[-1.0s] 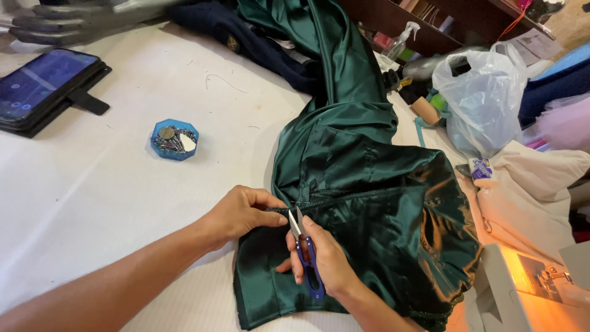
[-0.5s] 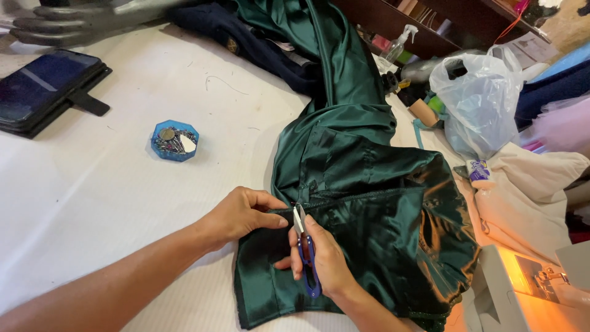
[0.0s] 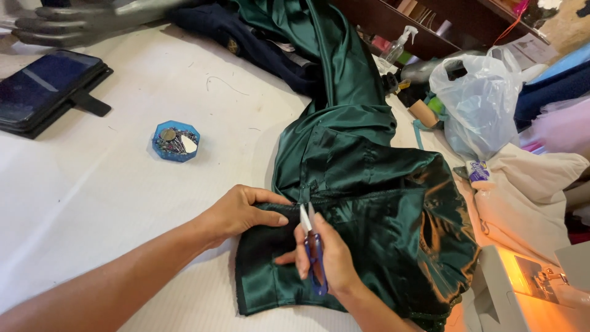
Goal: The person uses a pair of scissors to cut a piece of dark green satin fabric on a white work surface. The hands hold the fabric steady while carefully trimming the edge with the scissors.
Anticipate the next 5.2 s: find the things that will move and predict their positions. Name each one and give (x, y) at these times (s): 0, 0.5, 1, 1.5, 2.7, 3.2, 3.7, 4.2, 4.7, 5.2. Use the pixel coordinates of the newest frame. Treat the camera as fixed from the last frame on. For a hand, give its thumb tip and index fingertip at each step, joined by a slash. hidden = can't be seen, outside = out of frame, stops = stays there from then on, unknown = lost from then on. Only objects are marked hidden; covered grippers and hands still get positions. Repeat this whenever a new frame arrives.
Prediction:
blue-handled thread snips: (313, 248) (306, 252) (328, 237) (301, 261) (307, 265) (308, 261) (327, 244) (307, 262) (306, 261) (329, 241)
left hand: (287, 221)/(293, 206) (287, 219)/(295, 208) (287, 224)/(294, 210) (280, 227)/(288, 218) (293, 220)/(293, 215) (294, 223)/(297, 217) (296, 224)/(296, 225) (294, 222)/(298, 223) (296, 224)/(296, 231) (296, 223)/(298, 219)
right hand: (317, 215)/(297, 242) (310, 217)/(289, 247) (332, 205)/(317, 227) (305, 227)/(284, 256) (312, 227)/(291, 261) (314, 224)/(288, 253) (332, 209)/(316, 234) (311, 225)/(288, 256) (309, 223)/(293, 253) (342, 207)/(313, 228)

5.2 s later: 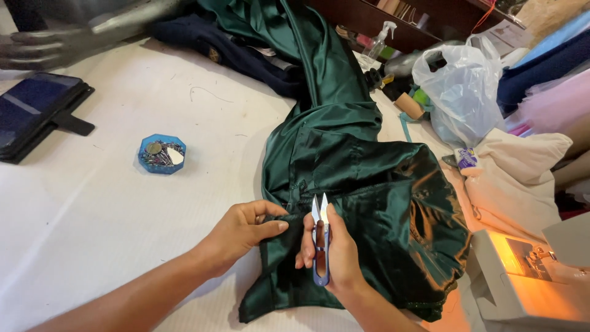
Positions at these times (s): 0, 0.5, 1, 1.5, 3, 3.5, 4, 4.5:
blue-handled thread snips: (321, 239) (333, 231) (325, 223) (327, 230) (342, 235) (380, 214) (295, 254) (285, 252)
left hand: (287, 224)/(289, 219) (283, 221)/(281, 220) (274, 203)/(275, 202) (267, 203)/(278, 205) (283, 222)/(289, 222) (234, 221)/(244, 212) (259, 229)/(263, 218) (264, 225)/(264, 218)
right hand: (330, 205)/(304, 227) (329, 200)/(310, 207) (300, 214)/(301, 218) (326, 213)/(310, 216) (351, 205)/(334, 215) (398, 187)/(362, 190) (288, 223)/(268, 250) (280, 220)/(261, 251)

